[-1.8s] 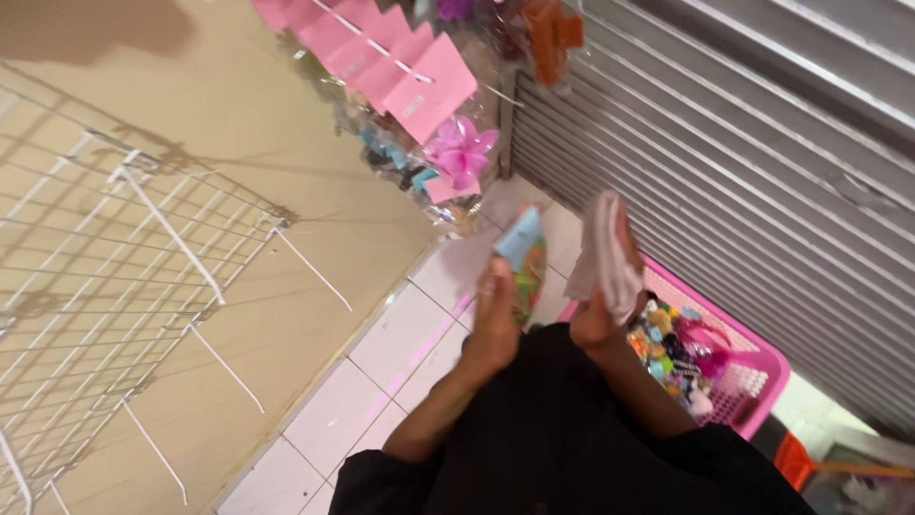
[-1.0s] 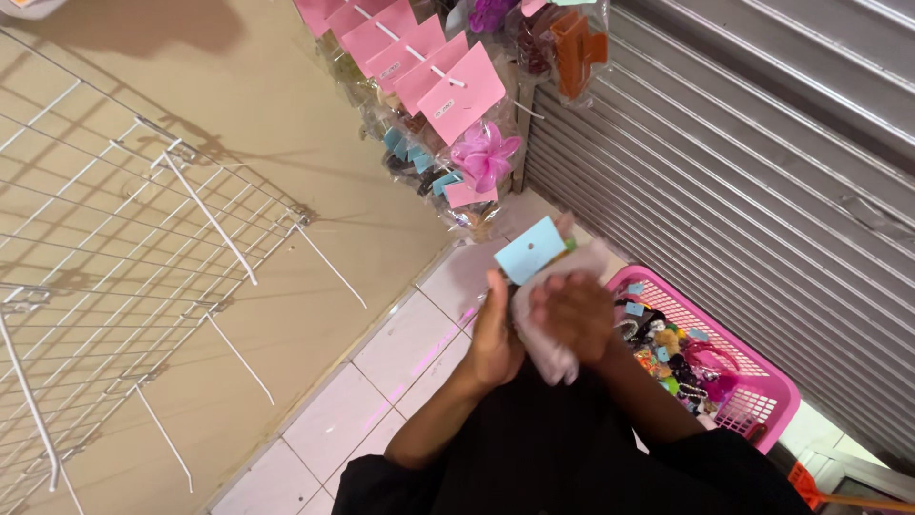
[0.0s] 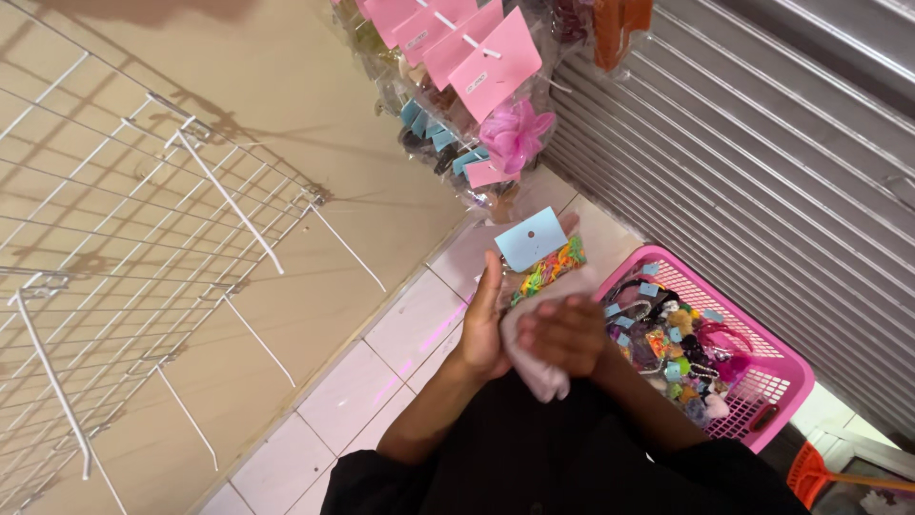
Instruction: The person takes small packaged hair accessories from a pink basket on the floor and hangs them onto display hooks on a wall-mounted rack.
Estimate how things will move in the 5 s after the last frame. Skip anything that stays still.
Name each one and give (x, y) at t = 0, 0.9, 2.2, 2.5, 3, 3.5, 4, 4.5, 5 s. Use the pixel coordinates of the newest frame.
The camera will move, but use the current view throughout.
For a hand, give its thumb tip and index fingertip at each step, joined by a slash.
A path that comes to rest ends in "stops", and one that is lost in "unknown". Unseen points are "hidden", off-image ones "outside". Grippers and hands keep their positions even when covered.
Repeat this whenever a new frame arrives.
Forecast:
packet of colorful hair elastics with blue card: (543, 266) (665, 217) (698, 183) (678, 190) (684, 192) (687, 221) (712, 227) (742, 218) (755, 198)
pale pink folded cloth: (538, 336) (726, 210) (686, 254) (675, 228) (669, 253) (664, 281) (718, 276) (734, 258) (761, 271)
left hand: (482, 251)/(564, 255) (630, 203)/(656, 187) (684, 163)/(692, 135) (665, 195)/(663, 155) (660, 205)/(669, 161) (667, 223)/(672, 184) (655, 217)/(729, 217) (674, 194)/(757, 182) (707, 221)/(692, 161)
right hand: (537, 323)/(538, 315) (712, 244)/(715, 203) (690, 296)/(708, 219) (675, 277)/(667, 201) (653, 256)/(655, 211) (656, 281)/(666, 234) (699, 299)/(715, 256) (708, 288)/(729, 270) (749, 248)/(755, 198)

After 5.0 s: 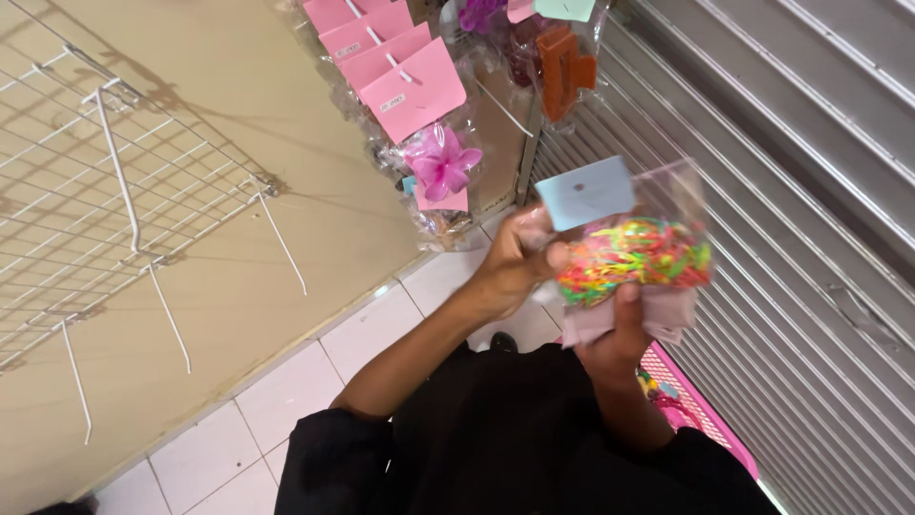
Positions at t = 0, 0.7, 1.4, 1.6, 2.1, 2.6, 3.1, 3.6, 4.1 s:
packet of colorful hair elastics with blue card: (626, 237) (540, 249) (500, 229) (514, 246) (517, 219) (535, 240) (553, 259) (556, 260) (587, 292)
pale pink folded cloth: (636, 313) (508, 314) (504, 298) (558, 260) (496, 279) (506, 301) (573, 264) (531, 312) (627, 297)
left hand: (548, 252)/(570, 192) (516, 265)/(528, 223) (487, 286)/(503, 224) (496, 290)/(522, 215) (503, 285)/(517, 261) (515, 307)/(523, 297) (561, 288)/(573, 265) (535, 293)/(548, 245) (565, 306)/(602, 260)
right hand: (624, 288)/(646, 240) (515, 317)/(517, 295) (505, 318)/(493, 271) (536, 286)/(531, 245) (480, 274)/(484, 255) (490, 298)/(483, 290) (552, 278)/(568, 253) (507, 313)/(523, 285) (555, 311)/(583, 283)

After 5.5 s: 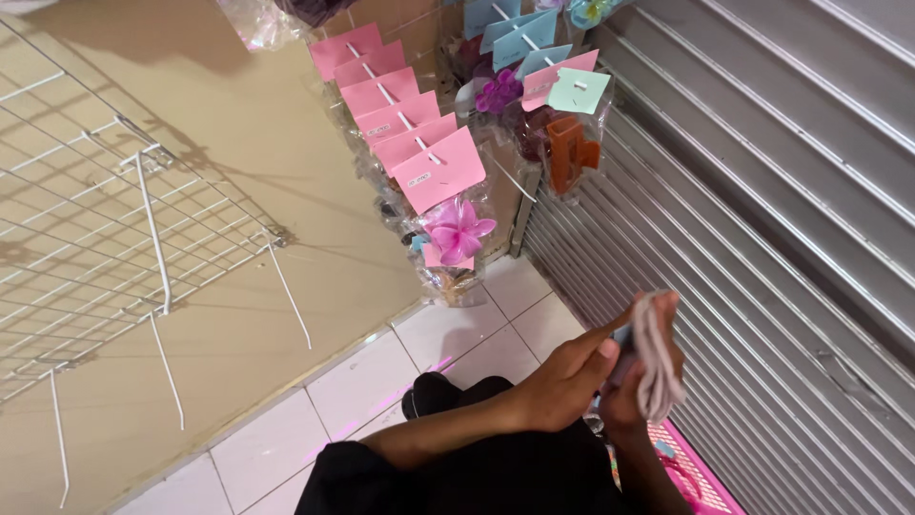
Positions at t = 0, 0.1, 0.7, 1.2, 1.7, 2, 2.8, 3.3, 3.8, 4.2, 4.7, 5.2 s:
packet of colorful hair elastics with blue card: (622, 351) (640, 322) (582, 344) (581, 295) (595, 285) (593, 300) (610, 294) (643, 302) (587, 252) (547, 242) (529, 204) (489, 151)
pale pink folded cloth: (655, 358) (607, 389) (606, 344) (562, 359) (577, 342) (630, 297) (565, 383) (609, 265) hidden hidden hidden hidden
left hand: (608, 348)/(631, 307) (607, 353)/(632, 323) (569, 358)/(587, 308) (547, 336)/(564, 295) (541, 328)/(590, 295) (587, 322)/(597, 277) (586, 284)/(619, 295) (627, 303)/(613, 261) (628, 329)/(606, 266) (595, 257)/(578, 225) (586, 227)/(558, 211) (588, 197)/(539, 163)
right hand: (610, 377)/(665, 353) (595, 396)/(645, 371) (579, 363)/(628, 323) (556, 372)/(574, 310) (551, 340)/(562, 307) (605, 307)/(618, 269) (585, 365)/(584, 340) (604, 329)/(627, 303) (602, 284)/(583, 279) (568, 259)/(552, 248) (567, 227)/(549, 217) (500, 181)/(495, 151)

